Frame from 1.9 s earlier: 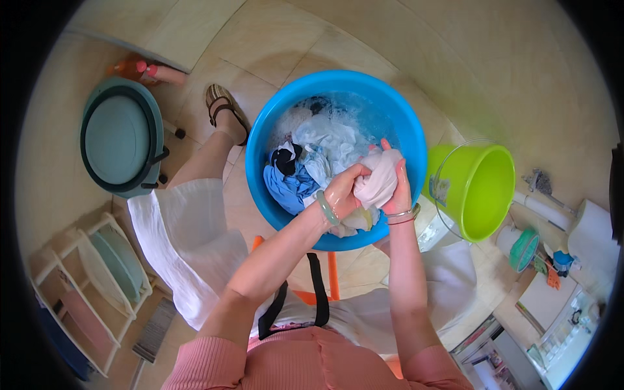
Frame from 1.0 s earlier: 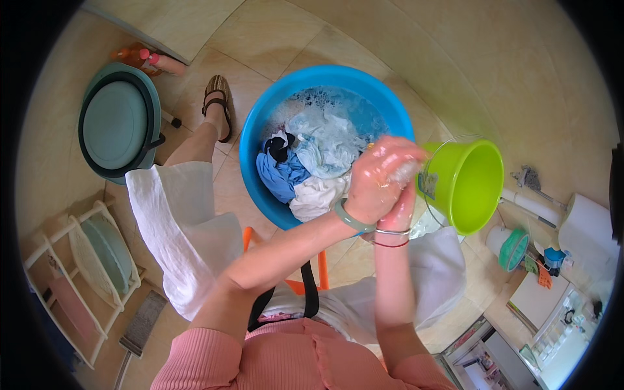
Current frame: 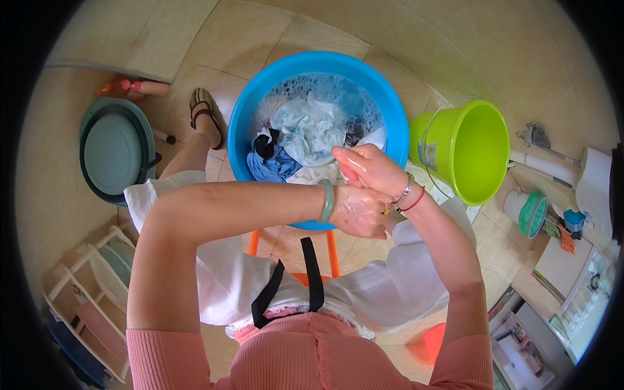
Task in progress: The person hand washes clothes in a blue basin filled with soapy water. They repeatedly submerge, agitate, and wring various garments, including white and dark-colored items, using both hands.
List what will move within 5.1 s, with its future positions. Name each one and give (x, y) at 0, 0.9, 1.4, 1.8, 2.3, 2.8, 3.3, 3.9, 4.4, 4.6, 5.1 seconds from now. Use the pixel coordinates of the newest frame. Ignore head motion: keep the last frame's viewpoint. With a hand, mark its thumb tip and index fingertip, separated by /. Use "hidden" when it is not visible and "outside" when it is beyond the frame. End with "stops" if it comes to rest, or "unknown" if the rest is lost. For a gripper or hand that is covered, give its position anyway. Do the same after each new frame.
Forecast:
small white cloth: (432, 152) (477, 142) hidden hidden hidden hidden hidden hidden hidden hidden hidden
large white garment: (317, 175) (317, 175) (326, 178) (337, 165) (337, 132) (350, 142) (350, 115) (386, 93) (320, 147) (329, 153) (326, 155)
left hand: (374, 231)/(363, 220) (299, 145)/(297, 134) (322, 173)/(315, 173) (345, 137)/(345, 144) (279, 77)/(278, 74) (302, 107)/(296, 103) (273, 92)/(268, 82) (356, 52)/(348, 42) (286, 190)/(290, 184) (312, 152)/(310, 145) (308, 152)/(302, 149)
right hand: (338, 147)/(350, 173) (474, 140)/(478, 136) (380, 157)/(378, 149) (349, 170)/(349, 149) (405, 127)/(393, 124) (414, 117)/(407, 111) (436, 111)/(430, 106) (498, 97)/(476, 86) (348, 195)/(347, 193) (360, 155)/(362, 156) (351, 159)/(356, 156)

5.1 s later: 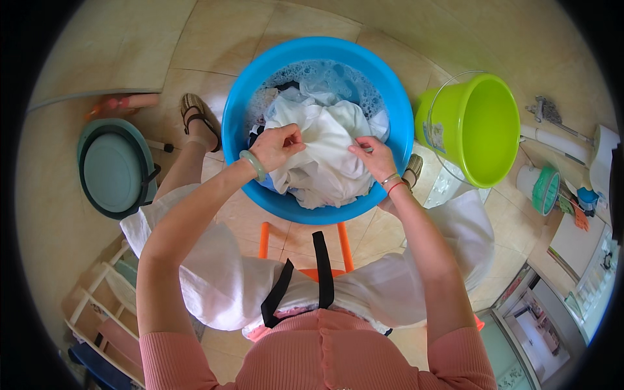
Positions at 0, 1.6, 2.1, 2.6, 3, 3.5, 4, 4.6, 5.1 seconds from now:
large white garment: (325, 146) (335, 149) (316, 153) (319, 152) (319, 152) (342, 128) (331, 155) (345, 152) (342, 146)
left hand: (304, 147)/(298, 144) (316, 126)/(333, 128) (334, 149)/(330, 142) (342, 146)/(346, 146) (339, 144)/(348, 147) (280, 83)/(319, 96) (299, 155)/(293, 149) (323, 147)/(321, 126) (314, 140)/(320, 120)
right hand: (352, 148)/(357, 143) (305, 161)/(311, 165) (336, 131)/(339, 140) (346, 126)/(349, 139) (350, 124)/(349, 134) (408, 92)/(396, 97) (355, 142)/(358, 135) (373, 125)/(372, 125) (374, 130)/(379, 122)

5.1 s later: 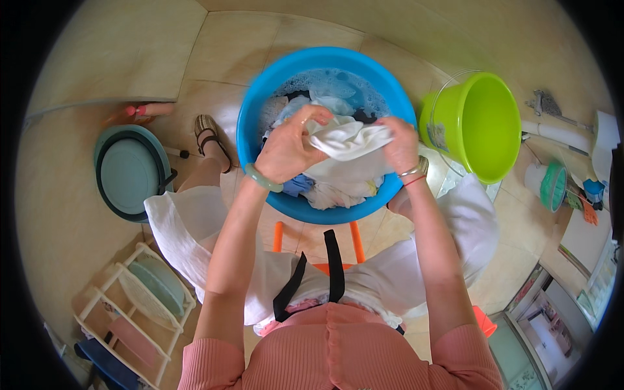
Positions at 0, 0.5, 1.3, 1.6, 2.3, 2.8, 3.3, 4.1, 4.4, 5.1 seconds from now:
large white garment: (346, 146) (336, 143) (343, 146) (333, 144) (339, 139) (332, 138) (341, 144) (336, 138) (340, 160) (339, 148)
left hand: (319, 142)/(324, 123) (310, 120)/(327, 124) (318, 148)/(328, 145) (335, 147)/(337, 152) (340, 150)/(349, 152) (332, 148)/(344, 148) (315, 131)/(310, 117) (294, 105)/(313, 103) (313, 129)/(327, 132) (309, 136)/(321, 131)
right hand: (376, 131)/(380, 123) (298, 189)/(301, 185) (294, 168)/(303, 176) (328, 135)/(331, 145) (345, 127)/(349, 138) (328, 136)/(335, 149) (361, 110)/(356, 116) (318, 166)/(307, 158) (325, 129)/(331, 141) (302, 152)/(310, 159)

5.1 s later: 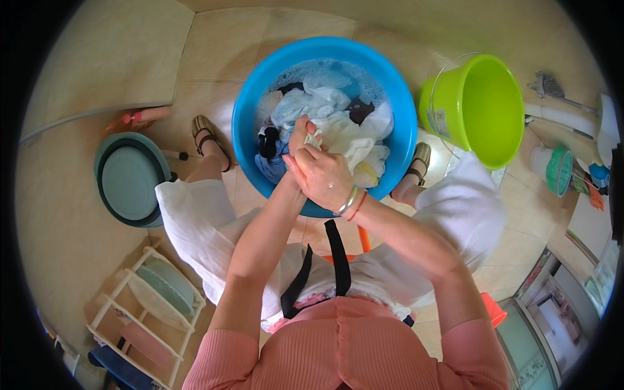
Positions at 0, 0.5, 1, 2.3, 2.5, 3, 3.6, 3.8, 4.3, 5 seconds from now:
large white garment: (343, 139) (338, 147) (349, 139) (330, 119) (334, 124) (336, 132) (339, 141) (345, 133) (327, 120) (336, 117)
left hand: (312, 128)/(325, 122) (319, 125)/(333, 130) (332, 118)/(329, 116) (281, 95)/(298, 93) (299, 98)/(320, 98) (313, 119)/(320, 126) (333, 123)/(345, 128) (315, 100)/(318, 104) (321, 105)/(332, 99) (295, 116)/(297, 106)
right hand: (305, 144)/(314, 151) (331, 125)/(336, 133) (357, 101)/(347, 102) (355, 124)/(358, 103) (310, 172)/(299, 162) (306, 142)/(308, 141) (352, 110)/(352, 120) (375, 98)/(366, 102) (356, 131)/(351, 118) (403, 84)/(394, 85)

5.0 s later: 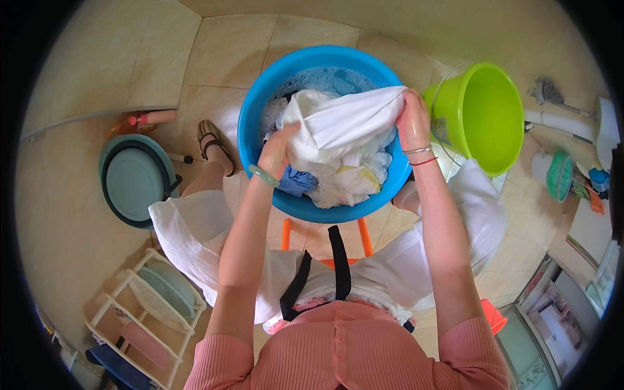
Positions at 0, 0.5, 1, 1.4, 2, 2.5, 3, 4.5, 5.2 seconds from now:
large white garment: (336, 125) (352, 134) (328, 131) (330, 156) (341, 148) (343, 160) (333, 136) (346, 154) (340, 140)
left hand: (297, 124)/(299, 114) (325, 125)/(328, 112) (287, 96)/(317, 95) (333, 132)/(348, 132) (320, 136)/(338, 135) (329, 134)/(343, 136) (316, 143)/(306, 128) (324, 121)/(339, 132) (314, 130)/(326, 128)
right hand: (401, 92)/(392, 93) (375, 114)/(364, 109) (327, 144)/(328, 126) (337, 125)/(340, 131) (309, 154)/(317, 156) (344, 129)/(347, 135) (367, 137)/(372, 138) (331, 125)/(335, 133) (310, 146)/(313, 153)

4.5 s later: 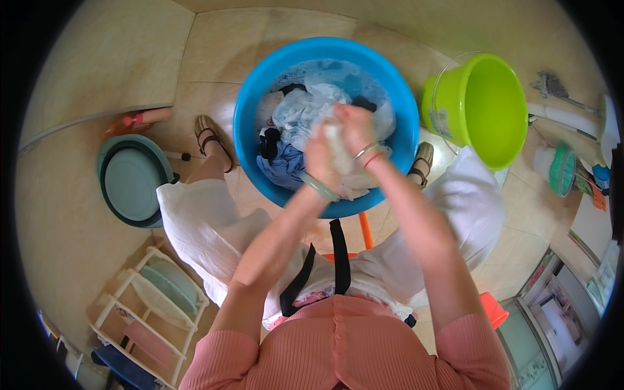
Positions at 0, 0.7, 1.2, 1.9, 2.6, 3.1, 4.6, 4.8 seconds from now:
large white garment: (337, 149) (330, 135) (329, 133) (335, 143) (338, 132) (317, 84) (313, 89) (311, 94)
left hand: (313, 117)/(329, 127) (304, 127)/(316, 123) (312, 125)/(325, 127) (316, 124)/(329, 121) (313, 129)/(317, 108) (321, 106)/(314, 84) (304, 91)/(292, 90) (312, 100)/(300, 91)
right hand: (320, 121)/(325, 129) (299, 143)/(304, 150) (311, 136)/(316, 145) (329, 108)/(328, 114) (377, 131)/(376, 115) (331, 106)/(327, 86) (335, 88)/(339, 77) (334, 110)/(330, 96)

